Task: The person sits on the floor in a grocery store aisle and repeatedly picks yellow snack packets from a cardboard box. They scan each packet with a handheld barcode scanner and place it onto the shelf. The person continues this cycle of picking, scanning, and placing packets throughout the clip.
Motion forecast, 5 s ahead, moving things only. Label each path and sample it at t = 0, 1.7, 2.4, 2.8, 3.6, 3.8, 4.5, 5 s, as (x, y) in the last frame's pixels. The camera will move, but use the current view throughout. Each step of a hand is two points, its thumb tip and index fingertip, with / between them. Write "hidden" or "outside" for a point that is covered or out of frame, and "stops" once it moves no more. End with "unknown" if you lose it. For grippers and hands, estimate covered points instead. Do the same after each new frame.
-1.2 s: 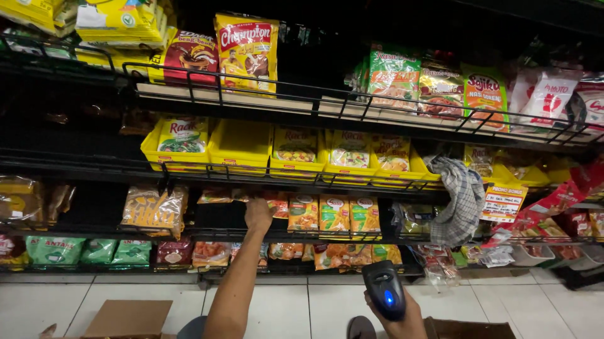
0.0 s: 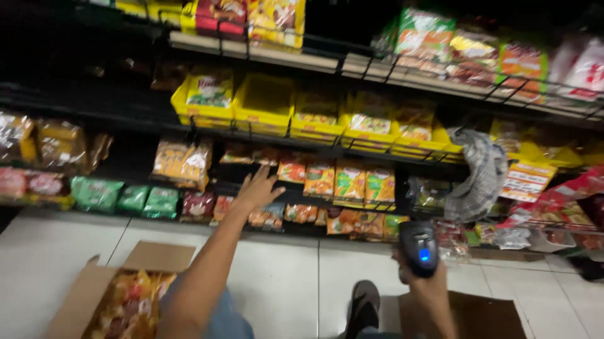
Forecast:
black handheld barcode scanner: (418, 249) hidden (369, 249) (346, 256) (336, 258) (342, 253) (358, 251) (293, 301)
yellow and red Sasa packet: hidden outside (245, 208) (301, 234) (299, 242) (299, 239) (304, 246) (307, 260)
left hand: (282, 191)/(276, 177) outside (228, 209)/(224, 211) (286, 233)/(288, 228) (284, 231)/(293, 229) (275, 224)/(287, 221) (278, 230)/(287, 230) (290, 246)/(314, 260)

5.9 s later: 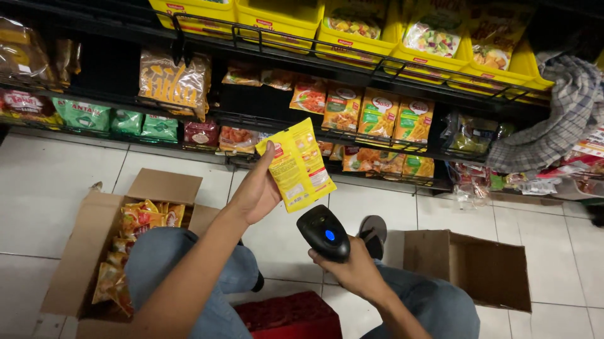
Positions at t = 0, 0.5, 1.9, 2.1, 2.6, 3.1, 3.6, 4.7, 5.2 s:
black handheld barcode scanner: (324, 233) (329, 230) (396, 206) (455, 198) (491, 204) (477, 205) (467, 196) (455, 183) (414, 205)
yellow and red Sasa packet: (296, 165) (297, 166) (338, 219) (323, 178) (310, 97) (309, 96) (312, 96) (310, 104) (310, 104)
left hand: (269, 144)/(297, 144) (271, 144)/(301, 146) (336, 224)/(338, 218) (330, 184)/(333, 176) (314, 101)/(313, 87) (314, 92)/(310, 88) (323, 104)/(297, 79) (308, 102)/(283, 77) (198, 166)/(185, 150)
right hand: (312, 256)/(324, 256) (318, 250)/(326, 250) (379, 221)/(391, 206) (420, 203)/(427, 199) (456, 205)/(458, 202) (444, 206)/(448, 202) (436, 199)/(437, 196) (418, 187)/(420, 188) (406, 169)/(406, 169)

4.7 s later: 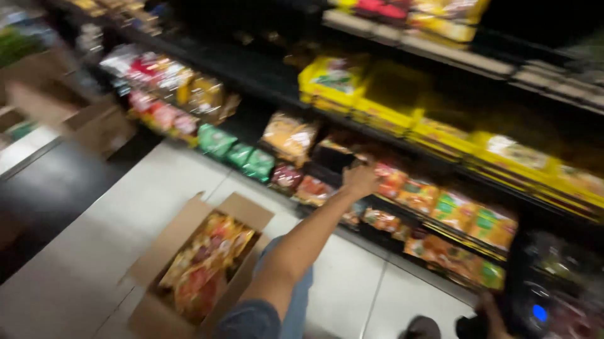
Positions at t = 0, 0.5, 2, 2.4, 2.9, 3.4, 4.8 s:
black handheld barcode scanner: (528, 309) (474, 319) (450, 276) (468, 282) (455, 282) (447, 279) (429, 286)
yellow and red Sasa packet: hidden hidden (237, 224) (340, 194) (390, 287) (399, 291) (396, 326)
left hand: (386, 179)/(371, 155) (283, 200)/(279, 185) (227, 227)/(230, 222) (320, 187)/(328, 186) (391, 287)/(397, 299) (401, 303)/(403, 285) (390, 323)/(386, 323)
right hand: (481, 297)/(484, 299) (471, 275)/(471, 275) (427, 277)/(437, 266) (437, 279)/(449, 268) (429, 285)/(436, 269) (424, 282)/(428, 283) (422, 306)/(432, 284)

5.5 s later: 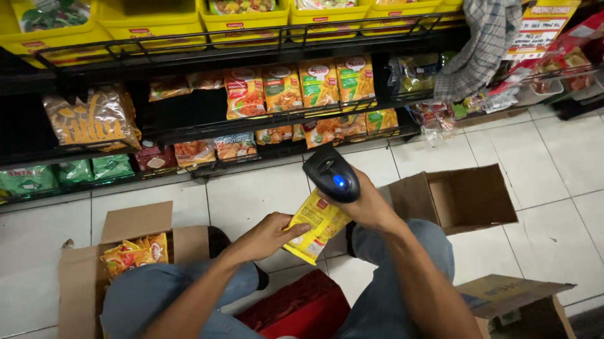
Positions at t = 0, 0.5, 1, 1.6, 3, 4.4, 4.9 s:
black handheld barcode scanner: (331, 174) (350, 165) (360, 154) (278, 211) (278, 213) (342, 164) (392, 146)
yellow and red Sasa packet: (316, 226) (304, 207) (283, 176) (229, 154) (230, 154) (302, 200) (278, 156)
left hand: (307, 227)/(308, 235) (284, 201)/(302, 202) (256, 177)/(287, 174) (182, 165)/(227, 145) (180, 166)/(228, 146) (283, 197)/(305, 198) (272, 177)/(266, 171)
right hand: (320, 199)/(322, 183) (334, 187)/(337, 175) (339, 171)/(341, 165) (267, 233)/(269, 232) (267, 236)/(278, 234) (323, 187)/(326, 181) (359, 159)/(362, 151)

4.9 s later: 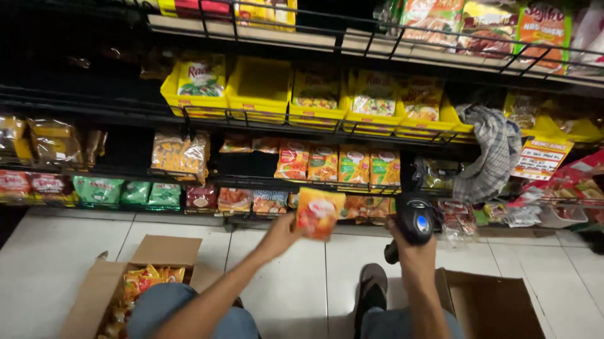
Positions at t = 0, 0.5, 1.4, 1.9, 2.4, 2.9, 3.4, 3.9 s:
black handheld barcode scanner: (414, 219) (416, 221) (403, 213) (400, 213) stops
yellow and red Sasa packet: (318, 214) (288, 157) (290, 162) (292, 161) (293, 160) (291, 158) (292, 165) (292, 165)
left hand: (310, 229)/(305, 224) (285, 166)/(280, 158) (285, 173)/(275, 150) (288, 169)/(273, 147) (295, 167)/(279, 143) (304, 177)/(302, 156) (302, 179)/(302, 161) (239, 159)/(234, 142)

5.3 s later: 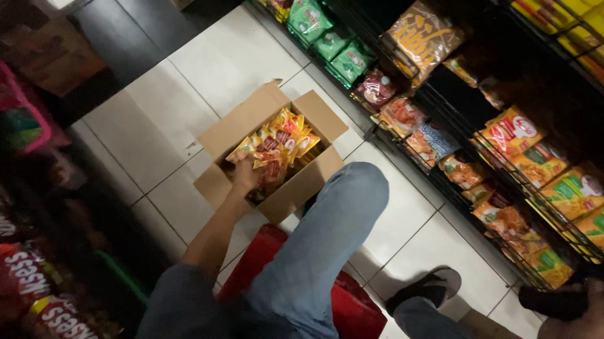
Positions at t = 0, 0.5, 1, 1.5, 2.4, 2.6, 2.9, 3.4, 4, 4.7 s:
black handheld barcode scanner: (562, 301) outside (603, 304) (602, 301) outside (561, 273) (573, 275) (490, 255) (484, 254) (481, 253)
yellow and red Sasa packet: (268, 170) (329, 105) (510, 204) (501, 267) (506, 229) (514, 223) (521, 209) (511, 175) (507, 175) (503, 174)
left hand: (263, 167)/(259, 158) (314, 106)/(314, 106) (502, 163)/(512, 171) (497, 254)/(505, 272) (500, 241)/(502, 248) (508, 228)/(515, 236) (515, 199)/(527, 217) (483, 144)/(522, 174) (477, 140)/(516, 175) (472, 140)/(515, 173)
right hand: (584, 285)/(583, 282) (577, 288)/outside (553, 284)/(596, 267) (556, 281)/(569, 275) (568, 280)/(581, 269) (527, 266)/(533, 265) (537, 264)/(539, 261) (464, 259)/(468, 251) (459, 260)/(462, 258) (457, 260)/(463, 257)

